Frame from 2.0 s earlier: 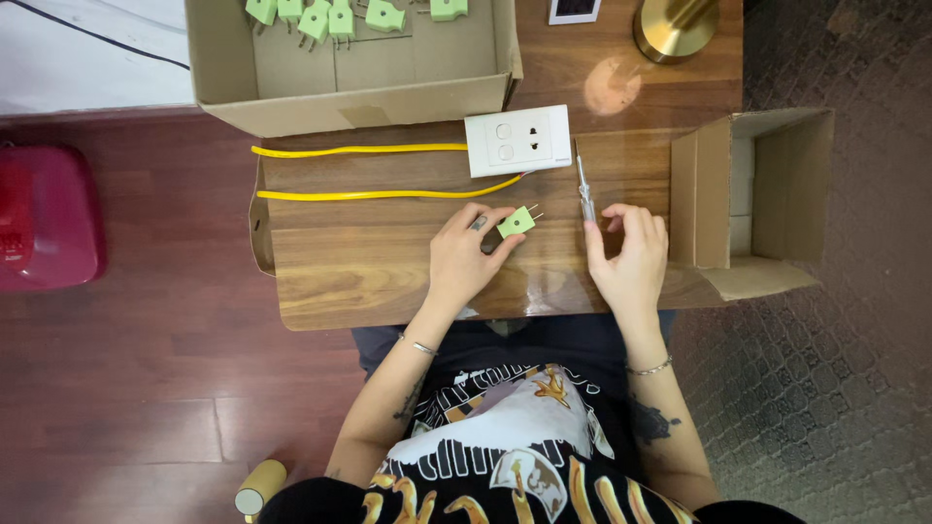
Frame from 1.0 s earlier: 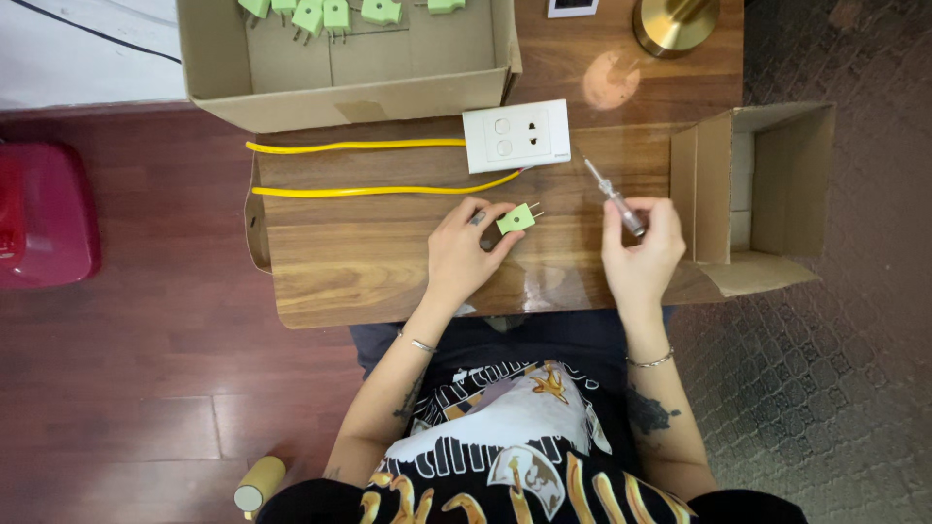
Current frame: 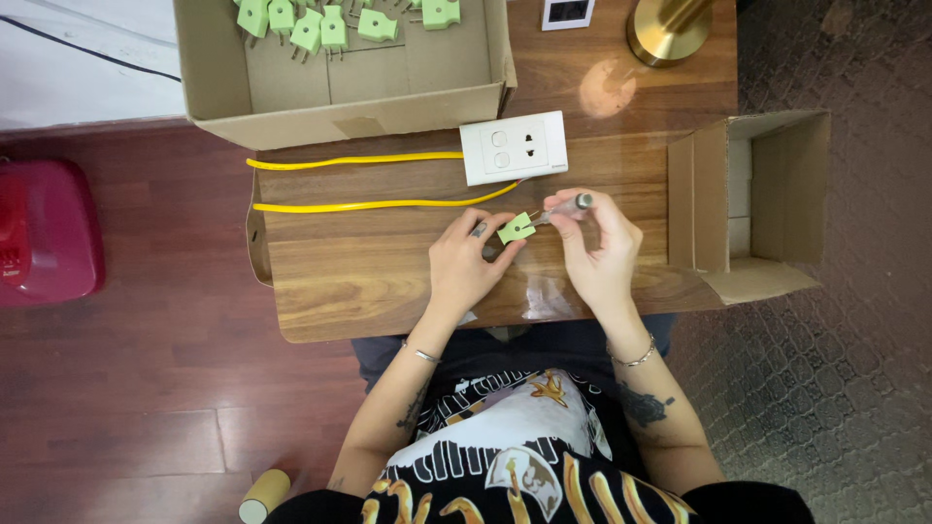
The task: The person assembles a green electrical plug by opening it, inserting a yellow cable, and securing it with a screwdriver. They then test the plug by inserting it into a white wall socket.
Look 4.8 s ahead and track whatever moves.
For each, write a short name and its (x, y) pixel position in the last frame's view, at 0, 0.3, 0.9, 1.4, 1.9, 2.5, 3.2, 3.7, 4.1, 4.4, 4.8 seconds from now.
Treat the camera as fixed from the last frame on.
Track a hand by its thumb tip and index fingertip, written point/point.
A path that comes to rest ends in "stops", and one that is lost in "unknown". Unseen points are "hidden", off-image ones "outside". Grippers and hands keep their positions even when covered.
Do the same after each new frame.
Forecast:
clear-handled tester screwdriver: (559, 210) (550, 210) (540, 214) (542, 217) (542, 230) (539, 229) stops
right hand: (553, 209)/(560, 197) (539, 211)/(543, 199) (518, 218)/(533, 203) (523, 220)/(528, 214) (528, 230)/(518, 230) (517, 244)/(537, 216) (516, 244)/(531, 214) (543, 219)/(516, 210) (509, 240)/(525, 220) (535, 223)/(514, 212) (508, 237)/(524, 208)

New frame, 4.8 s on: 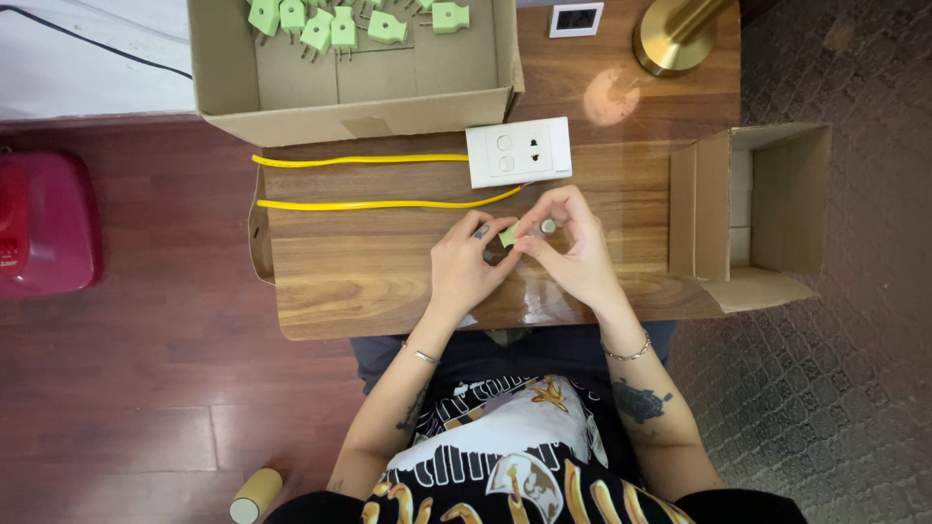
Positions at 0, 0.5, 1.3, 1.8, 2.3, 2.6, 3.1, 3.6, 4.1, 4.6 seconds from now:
right hand: (513, 240)/(529, 212) (535, 230)/(515, 215) (537, 229)/(523, 221) (510, 247)/(530, 224) (544, 226)/(511, 220) (507, 261)/(523, 216) (533, 235)/(515, 225) (509, 256)/(533, 234) (545, 226)/(515, 208) (512, 247)/(533, 232)

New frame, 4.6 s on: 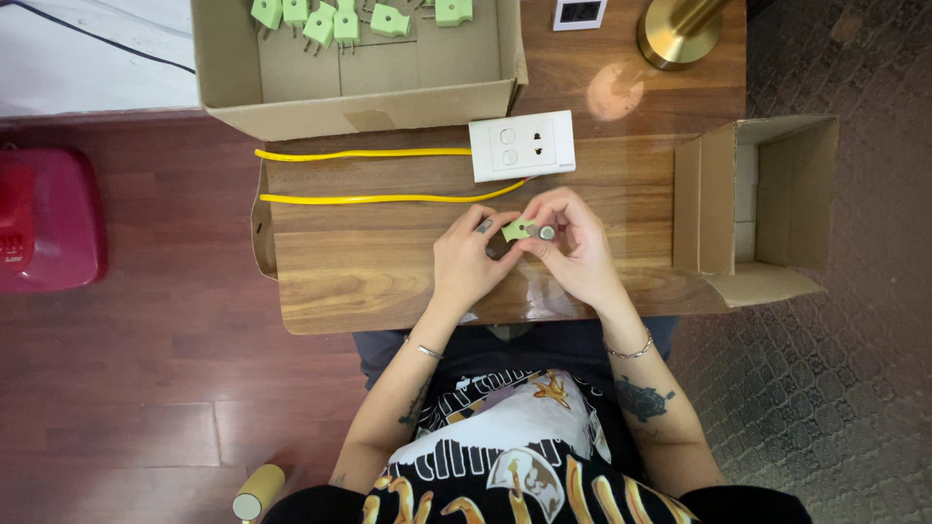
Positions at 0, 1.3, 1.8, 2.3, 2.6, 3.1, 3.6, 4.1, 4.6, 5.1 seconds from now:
clear-handled tester screwdriver: (540, 231) (537, 222) (558, 224) (626, 195) (616, 178) stops
right hand: (515, 241)/(535, 225) (525, 228)/(528, 208) (553, 225)/(560, 207) (626, 202)/(642, 201) (614, 200)/(623, 203) (608, 206)/(612, 201) (558, 225)/(551, 214) (560, 223)/(552, 215) (560, 221)/(553, 212) (531, 248)/(535, 222)

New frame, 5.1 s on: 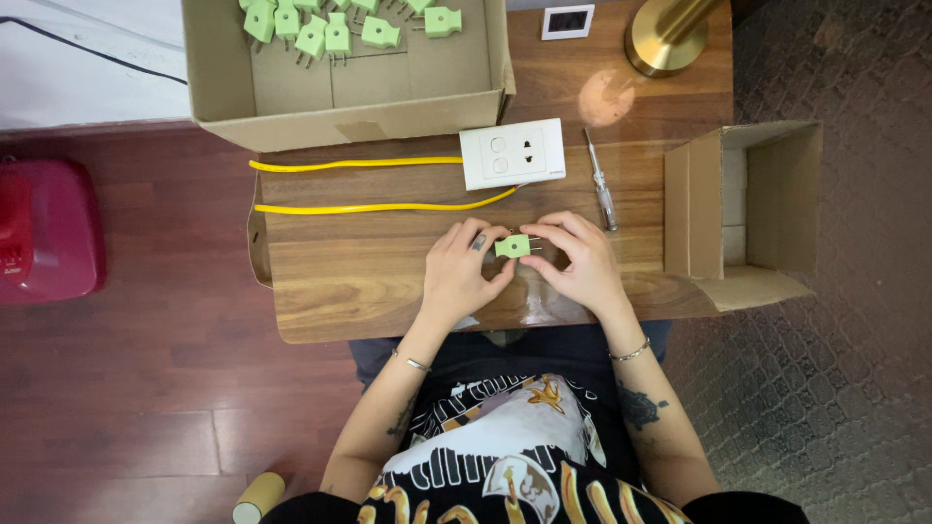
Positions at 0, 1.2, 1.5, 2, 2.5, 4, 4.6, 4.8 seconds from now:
green plug cover: (513, 246) (512, 250) (512, 249) (513, 248) (527, 228) (524, 225) (538, 214) (540, 214)
right hand: (521, 255)/(524, 230) (518, 262)/(519, 237) (519, 262)/(520, 238) (519, 262)/(523, 237) (532, 241)/(535, 216) (539, 233)/(527, 222) (549, 225)/(541, 218) (550, 226)/(542, 218)

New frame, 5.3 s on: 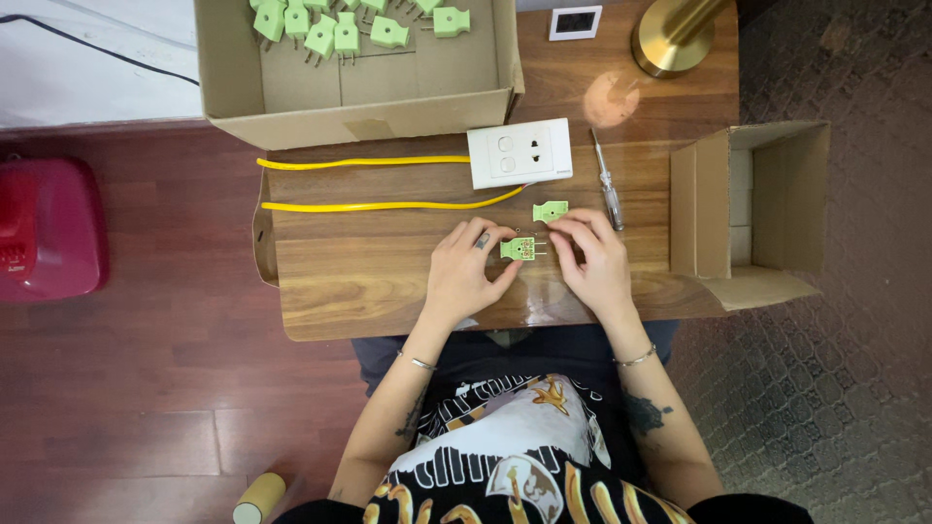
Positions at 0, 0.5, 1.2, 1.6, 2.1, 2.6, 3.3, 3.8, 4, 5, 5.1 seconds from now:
brass plug prong: (539, 253) (537, 253) (537, 254) (538, 252) (537, 253) (534, 252) (532, 253) (544, 235) (544, 233) hidden hidden
right hand: (554, 233)/(547, 225) (543, 243)/(541, 243) (550, 241)/(549, 240) (558, 236)/(558, 236) (558, 235)/(559, 234) (540, 252)/(540, 249) (540, 254)/(540, 252) (551, 240)/(550, 240) (553, 239)/(553, 239) (536, 255)/(535, 240) (531, 257)/(530, 237)

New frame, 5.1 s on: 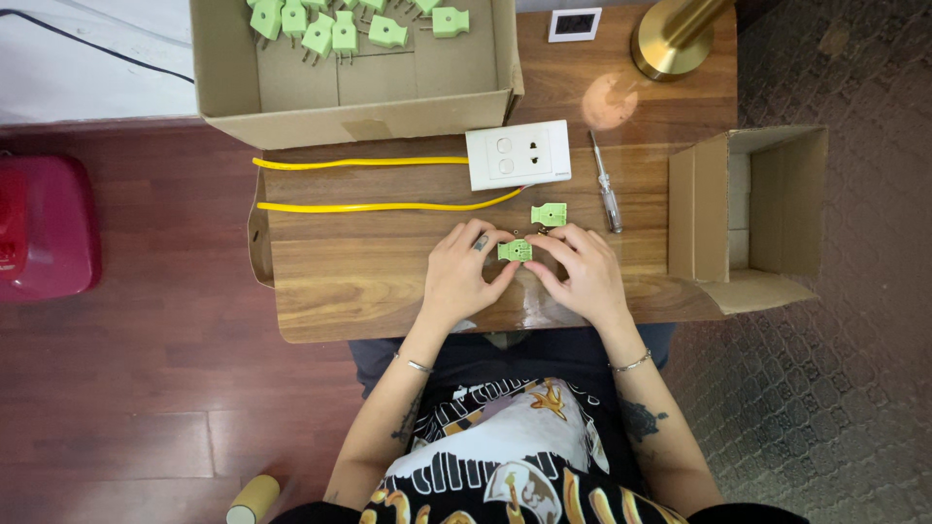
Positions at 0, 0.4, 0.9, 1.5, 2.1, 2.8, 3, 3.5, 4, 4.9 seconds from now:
yellow cable: (390, 205) (390, 205) (393, 207) (386, 229) (385, 241) stops
left hand: (514, 265)/(511, 242) (509, 255)/(507, 231) (499, 216)/(510, 200) (484, 232)/(483, 231) (490, 256)/(494, 254) (483, 254)/(489, 258) (492, 255)/(494, 257) (494, 252)/(494, 248) stops
right hand: (529, 260)/(529, 239) (526, 260)/(528, 239) (526, 259)/(526, 239) (526, 260)/(528, 239) (527, 258)/(527, 238) (527, 258)/(527, 238) (527, 258)/(526, 238) (528, 258)/(527, 238) (529, 258)/(529, 238) (553, 242)/(550, 239)

